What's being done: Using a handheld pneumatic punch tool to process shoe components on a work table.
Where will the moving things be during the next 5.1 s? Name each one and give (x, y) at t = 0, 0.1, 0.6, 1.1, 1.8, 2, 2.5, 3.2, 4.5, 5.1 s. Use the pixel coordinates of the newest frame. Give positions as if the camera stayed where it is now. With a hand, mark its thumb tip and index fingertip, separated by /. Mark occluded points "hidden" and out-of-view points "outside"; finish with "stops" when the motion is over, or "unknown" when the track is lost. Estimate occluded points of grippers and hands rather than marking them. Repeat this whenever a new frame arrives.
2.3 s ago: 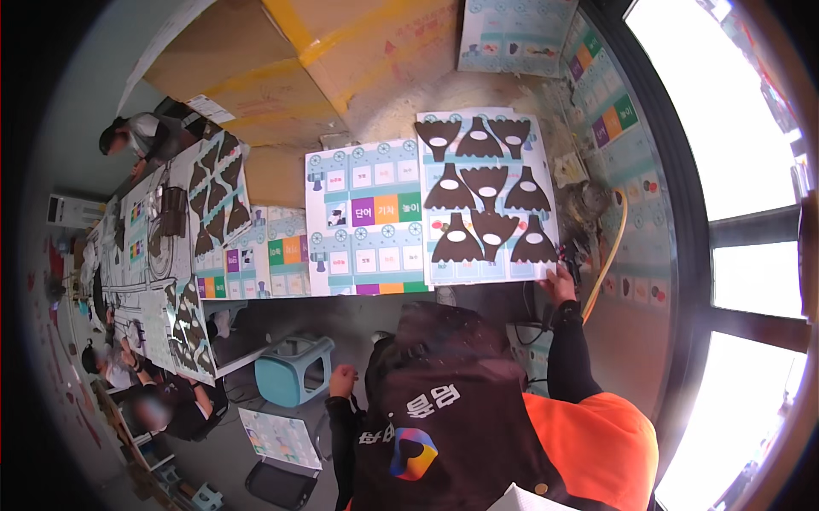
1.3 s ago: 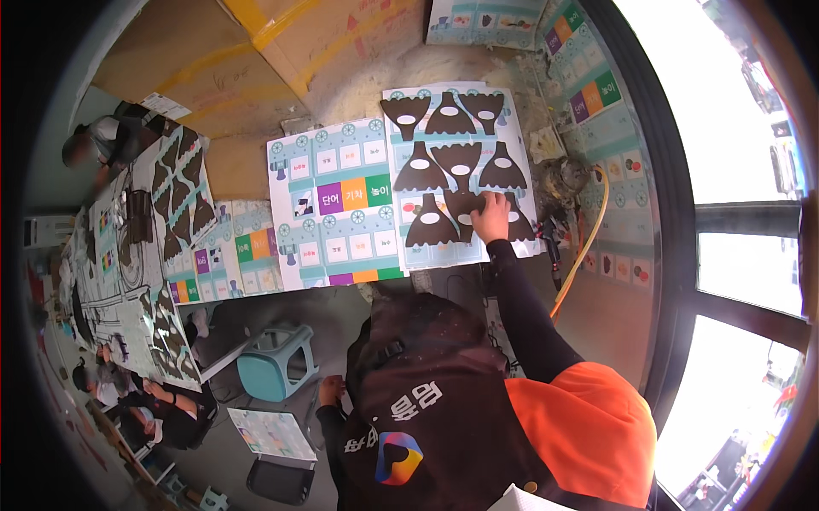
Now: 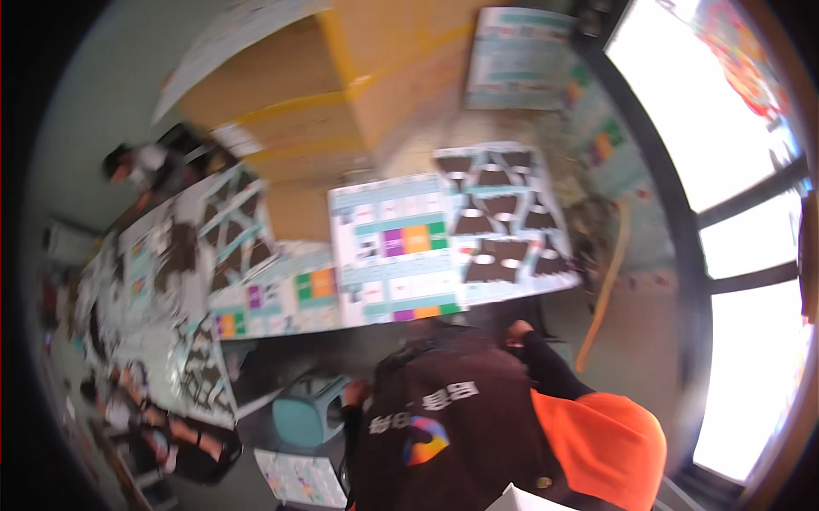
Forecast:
left hand: (370, 381)/(369, 383) (374, 380)/(372, 381) (380, 381)/(384, 384) (388, 391)/(392, 393) (371, 383)/(376, 386) (370, 382)/(375, 385) (365, 354)/(366, 357) (493, 299)/(498, 276) (631, 224)/(686, 224) (666, 253)/(700, 247)
right hand: (506, 335)/(510, 340) (506, 327)/(510, 333) (508, 317)/(509, 313) (509, 310)/(508, 310) (506, 333)/(510, 338) (511, 338)/(511, 342) (546, 311)/(547, 308) (579, 283)/(588, 270) (577, 280)/(589, 262) (584, 280)/(597, 265)

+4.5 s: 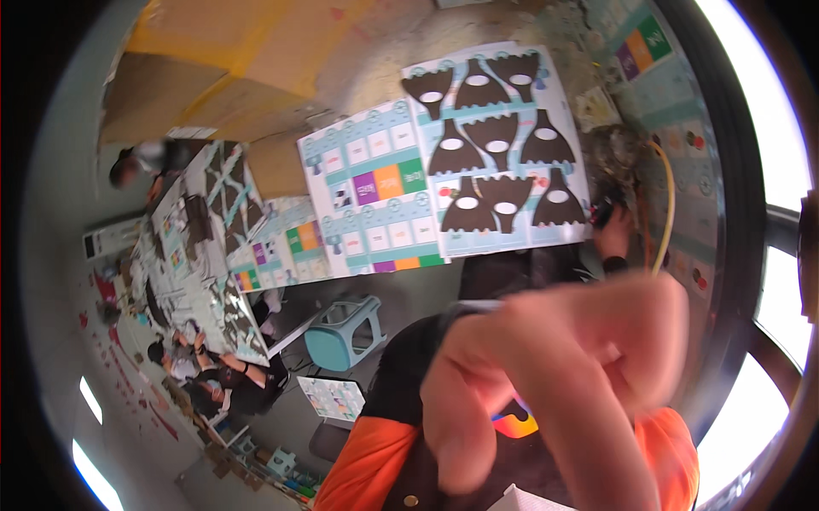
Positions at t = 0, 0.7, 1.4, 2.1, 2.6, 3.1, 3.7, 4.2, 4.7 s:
black pneumatic gun with hoses: (603, 211) (612, 217) (601, 224) (590, 229) (586, 212) (579, 206) (581, 206) (586, 215) (585, 217)
left hand: (391, 430)/(594, 476) (463, 501)/(607, 509) (527, 257)/(531, 248) (535, 250)/(543, 230) (531, 249)/(538, 221) stops
right hand: (598, 223)/(614, 201) (606, 224)/(624, 207) (603, 239)/(602, 226) (589, 250)/(586, 240) (584, 233)/(581, 224) (576, 229)/(577, 218) (577, 230)/(576, 222) (583, 234)/(583, 228) (583, 237)/(583, 230)

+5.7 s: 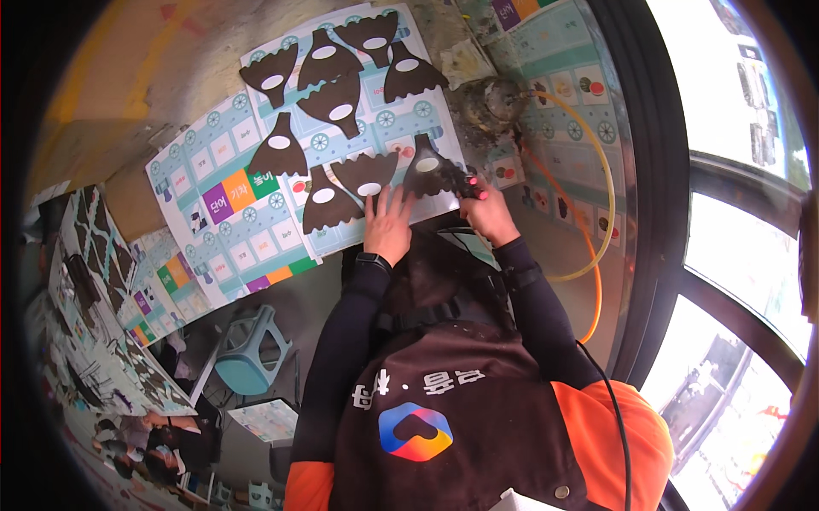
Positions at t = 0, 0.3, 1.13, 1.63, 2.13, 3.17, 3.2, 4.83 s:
black pneumatic gun with hoses: (463, 184) (443, 192) (401, 197) (403, 206) (397, 205) (413, 194) (413, 196) (405, 204)
dark brown scalloped shoe piece: (366, 179) (366, 179) (369, 178) (367, 178) (364, 177) (361, 179) (360, 179) (340, 185)
left hand: (405, 225)/(411, 193) (382, 233)/(385, 207) (374, 241)/(380, 214) (373, 242)/(380, 214) (369, 243)/(373, 219) (366, 249)/(373, 217) (366, 249)/(374, 217) (341, 258)/(348, 229)
right hand: (464, 205)/(461, 194) (447, 215)/(439, 201) (402, 219)/(403, 209) (406, 225)/(405, 218) (401, 222)/(402, 217) (415, 216)/(412, 207) (415, 217)/(413, 207) (407, 226)/(405, 218)

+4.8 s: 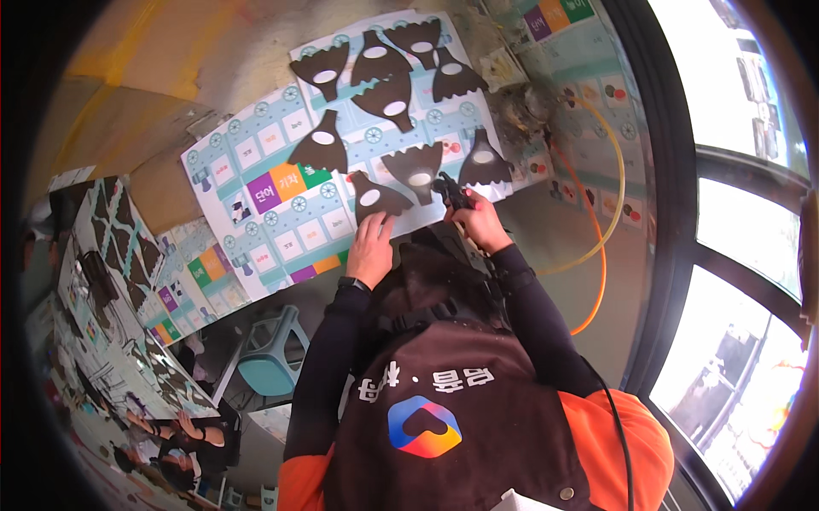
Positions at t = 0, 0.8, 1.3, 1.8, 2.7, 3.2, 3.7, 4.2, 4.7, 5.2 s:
black pneumatic gun with hoses: (453, 194) (403, 197) (407, 198) (409, 199) (409, 193) (403, 192) (418, 196) (425, 189) (419, 194) (359, 156)
dark brown scalloped shoe piece: (321, 144) (321, 144) (321, 144) (321, 144) (321, 144) (321, 144) (321, 144) (298, 161) (310, 151) (351, 151)
left hand: (388, 248)/(395, 220) (367, 250)/(376, 227) (367, 248)/(376, 229) (366, 248)/(375, 230) (365, 249)/(375, 229) (365, 249)/(375, 229) (365, 252)/(375, 228) (279, 163)/(279, 142) (287, 152)/(287, 150) (328, 192)/(327, 170)
right hand: (456, 214)/(452, 208) (409, 217)/(407, 208) (413, 217)/(413, 208) (413, 219)/(415, 209) (414, 214)/(412, 205) (406, 211)/(405, 203) (423, 214)/(422, 205) (433, 213)/(423, 201) (421, 222)/(416, 204) (358, 178)/(360, 170)

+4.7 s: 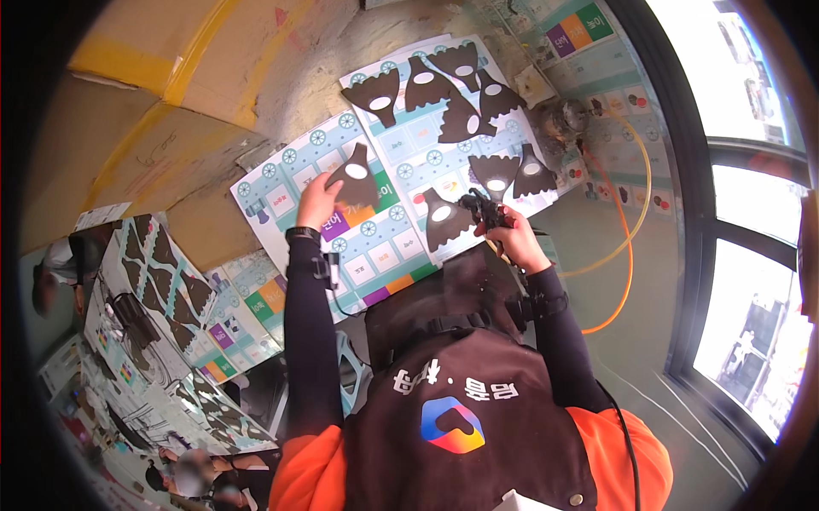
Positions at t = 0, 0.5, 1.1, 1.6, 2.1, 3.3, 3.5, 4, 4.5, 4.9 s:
black pneumatic gun with hoses: (484, 210) (422, 179) (415, 170) (416, 175) (424, 168) (423, 167) (420, 167) (443, 168) (534, 124) (527, 134)
dark brown scalloped shoe piece: (354, 178) (374, 166) (372, 159) (378, 161) (381, 164) (387, 169) (387, 170) stops
dark brown scalloped shoe piece: (465, 121) (465, 121) (465, 121) (465, 121) (465, 121) (465, 121) (465, 121) (465, 121) (474, 118) (451, 137)
left hand: (343, 180)/(341, 178) (387, 216)/(384, 194) (394, 229)/(392, 200) (391, 230)/(392, 200) (391, 231)/(392, 201) (391, 230)/(392, 199) (389, 231)/(391, 201) (389, 226)/(389, 199) (456, 112)/(457, 103) (427, 141)/(414, 146)
right hand: (490, 234)/(481, 218) (425, 200)/(423, 191) (423, 188)/(419, 183) (424, 195)/(419, 188) (429, 184)/(428, 175) (430, 187)/(428, 179) (427, 183)/(425, 176) (448, 188)/(445, 179) (539, 142)/(529, 128) (536, 155)/(524, 146)

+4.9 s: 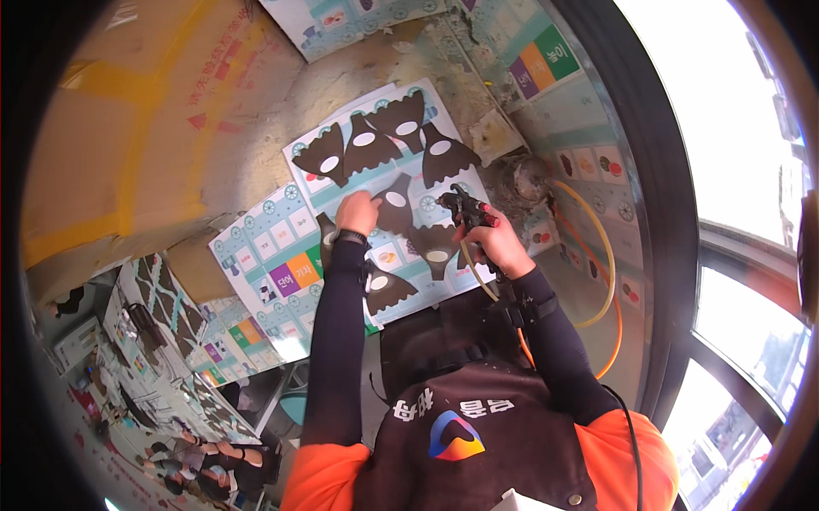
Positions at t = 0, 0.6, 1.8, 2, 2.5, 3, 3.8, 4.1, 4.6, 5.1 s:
black pneumatic gun with hoses: (466, 210) (407, 209) (394, 198) (400, 194) (394, 199) (401, 206) (448, 195) (507, 198) (493, 194) (466, 184)
dark brown scalloped shoe piece: (395, 204) (374, 206) (375, 205) (375, 205) (373, 206) (375, 206) (377, 206) (374, 211) stops
dark brown scalloped shoe piece: (444, 155) (444, 155) (444, 155) (444, 155) (444, 155) (444, 155) (444, 155) (443, 155) (443, 184) (436, 187)
left hand: (381, 201)/(368, 206) (375, 232)/(369, 219) unknown
right hand: (471, 237)/(462, 223) (410, 231)/(407, 221) (399, 218)/(397, 211) (406, 213)/(404, 205) (403, 218)/(400, 213) (410, 226)/(408, 220) (444, 217)/(438, 202) (501, 218)/(493, 201) (493, 215)/(485, 201) (468, 206)/(464, 199)

